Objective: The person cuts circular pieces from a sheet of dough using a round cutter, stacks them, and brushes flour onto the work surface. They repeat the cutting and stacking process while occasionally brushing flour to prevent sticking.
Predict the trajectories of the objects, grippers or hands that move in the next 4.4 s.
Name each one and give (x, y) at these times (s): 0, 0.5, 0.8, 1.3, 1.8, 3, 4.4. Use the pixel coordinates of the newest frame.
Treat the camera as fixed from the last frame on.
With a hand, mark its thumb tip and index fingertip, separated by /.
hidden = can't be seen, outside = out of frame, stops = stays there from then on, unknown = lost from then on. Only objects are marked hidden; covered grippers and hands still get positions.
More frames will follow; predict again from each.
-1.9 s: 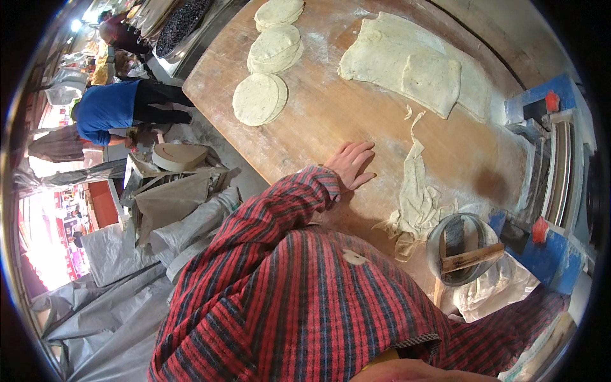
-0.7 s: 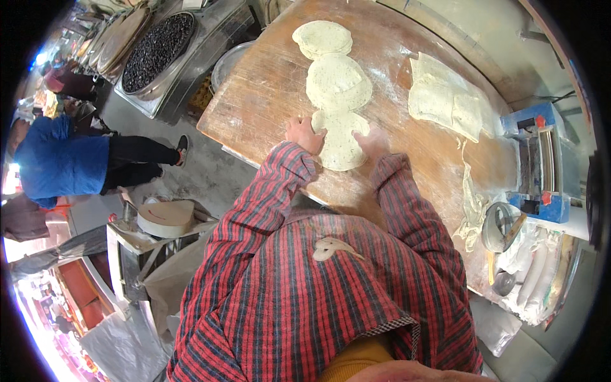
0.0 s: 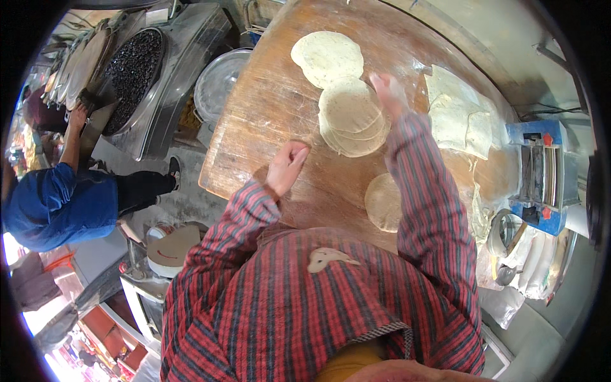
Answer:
large stack of dough rounds: (327, 58) (325, 55) (264, 92) (261, 137) (260, 141) (260, 140) (264, 136)
left hand: (303, 151)/(303, 150) (258, 119)/(276, 123) (240, 106)/(260, 95) (234, 132)/(260, 120) (227, 138)/(260, 119) (234, 135)/(264, 116) (271, 146)/(269, 150)
right hand: (371, 77)/(379, 82) (340, 51)/(348, 46) (268, 121)/(267, 113) (266, 159)/(266, 146) (274, 143)/(275, 138) (280, 141)/(283, 137) (278, 143)/(280, 140)

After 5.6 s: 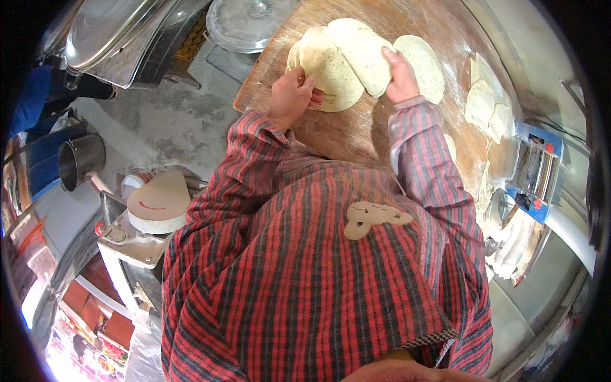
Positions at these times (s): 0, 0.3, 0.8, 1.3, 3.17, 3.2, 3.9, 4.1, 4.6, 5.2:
thin bunch of dough rounds: (363, 55) (380, 54) (473, 5) (376, 7) (376, 7) (376, 7) (376, 7) (376, 7) hidden hidden
flat dough round: hidden hidden hidden hidden (385, 50) (397, 47) (437, 19) (427, 18) (375, 7) (375, 8)
flat dough round: hidden hidden hidden hidden hidden hidden (328, 65) (328, 65) (328, 65) (345, 49)
left hand: (315, 76)/(314, 84) (306, 74)/(309, 77) (304, 88)/(299, 85) (291, 90)/(289, 92) (338, 53)/(334, 41) (318, 53)/(311, 40) (292, 77)/(283, 56) (294, 74)/(287, 53) (298, 61)/(290, 55) (349, 81)/(345, 76)
right hand: (377, 51)/(368, 48) (405, 44)/(394, 40) (460, 16)/(471, 15) outside (402, 50)/(389, 39) (413, 51)/(406, 39) (436, 22)/(432, 18) (454, 14)/(438, 10) (365, 26)/(368, 9) (348, 61)/(333, 61)

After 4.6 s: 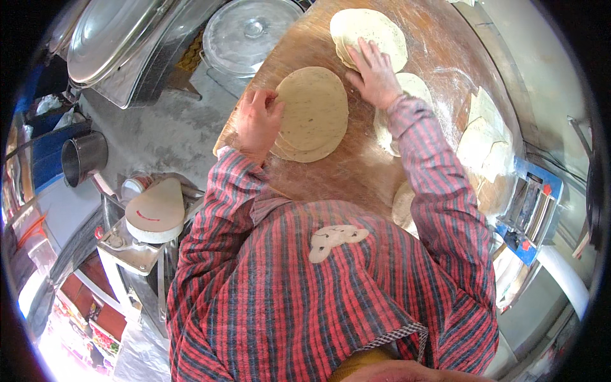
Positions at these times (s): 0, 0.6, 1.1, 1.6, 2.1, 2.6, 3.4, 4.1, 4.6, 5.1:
flat dough round: (308, 112) (327, 94) (459, 92) (442, 72) (458, 43) (368, 42) stops
flat dough round: hidden hidden (308, 114) (308, 114) (308, 114) (308, 114) (328, 114) (466, 88) (456, 82) (444, 68)
left hand: (280, 104)/(272, 96) (328, 130)/(324, 125) (275, 119)/(267, 92) (275, 120)/(265, 93) (280, 120)/(270, 93) (284, 115)/(276, 94) (312, 143)/(316, 139) (284, 129)/(278, 101) (283, 132)/(276, 106) (281, 134)/(275, 108)
right hand: (356, 62)/(361, 41) (331, 106)/(316, 103) (488, 102)/(482, 89) (438, 83)/(434, 71) (478, 39)/(469, 28) (336, 112)/(332, 97) (329, 115)/(317, 114) (448, 95)/(449, 87) (441, 82)/(458, 81) (459, 65)/(469, 69)

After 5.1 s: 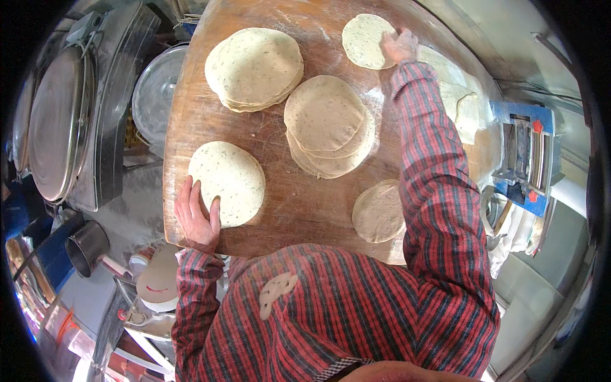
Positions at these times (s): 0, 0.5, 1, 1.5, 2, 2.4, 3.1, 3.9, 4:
large stack of dough rounds: (226, 183) (226, 183) (226, 183) (226, 183) (226, 183) (225, 190) (234, 188) (253, 173) (252, 147)
flat dough round: (369, 41) (361, 33) (255, 65) (255, 65) (255, 65) (255, 65) (255, 65) hidden hidden
flat dough round: (226, 183) (226, 183) (226, 183) (227, 179) (220, 183) (360, 109) (377, 48) (234, 67) (234, 67)
left hand: (216, 200)/(197, 182) (219, 197)/(198, 180) (208, 191)/(193, 176) (209, 187)/(202, 180) (203, 178)/(210, 174) (198, 188)/(204, 178) (214, 189)/(209, 174) (253, 144)/(263, 134) (254, 108)/(269, 100)
right hand: (384, 30)/(399, 28) (375, 13)/(373, 9) (294, 52)/(301, 38) (234, 177)/(235, 161) (225, 171)/(227, 168) (406, 99)/(393, 85) (406, 28)/(394, 25) (267, 128)/(252, 106) (286, 93)/(259, 86)

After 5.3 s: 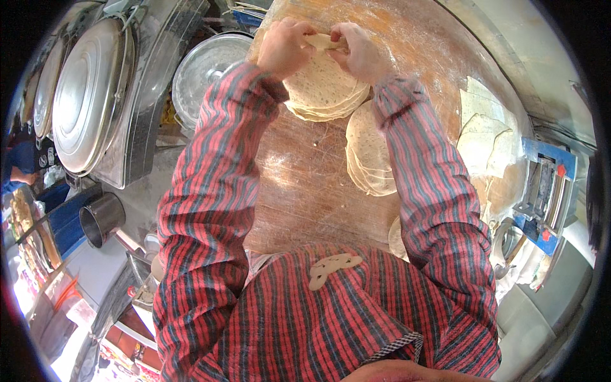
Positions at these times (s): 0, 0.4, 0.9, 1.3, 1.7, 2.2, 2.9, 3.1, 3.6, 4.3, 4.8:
large stack of dough rounds: (325, 78) (323, 80) (293, 87) (292, 93) (297, 89) (254, 147) (269, 159) stops
left hand: (313, 48)/(313, 34) (308, 56)/(310, 50) (279, 36)/(275, 30) (307, 57)/(305, 31) (285, 59)/(277, 48) (218, 153)/(202, 147) (285, 235)/(279, 222) (291, 238)/(290, 228) (304, 236)/(303, 230) (302, 211)/(294, 202) (305, 211)/(297, 204)
right hand: (330, 54)/(331, 33) (335, 56)/(327, 39) (342, 48)/(346, 39) (336, 50)/(344, 44) (322, 59)/(328, 47) (301, 103)/(310, 81) (398, 104)/(404, 100) (399, 89)/(398, 86) (387, 96)/(391, 91) (386, 155)/(392, 141) (375, 147)/(371, 139)

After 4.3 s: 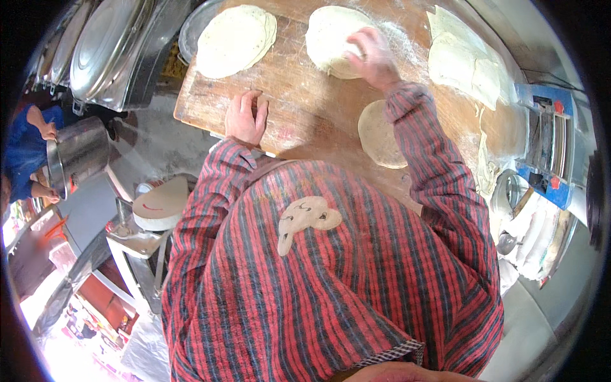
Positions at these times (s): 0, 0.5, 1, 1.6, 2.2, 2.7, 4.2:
left hand: (265, 102)/(258, 93) (267, 102)/(260, 93) (268, 101)/(262, 95) (269, 101)/(264, 95) (266, 107)/(260, 101) (265, 112)/(259, 105) (270, 109)/(265, 103)
right hand: (349, 53)/(353, 39) (337, 45)/(333, 39) (344, 42)/(339, 38) (331, 52)/(337, 43) (329, 55)/(334, 48) (330, 54)/(334, 50) (333, 63)/(335, 51)

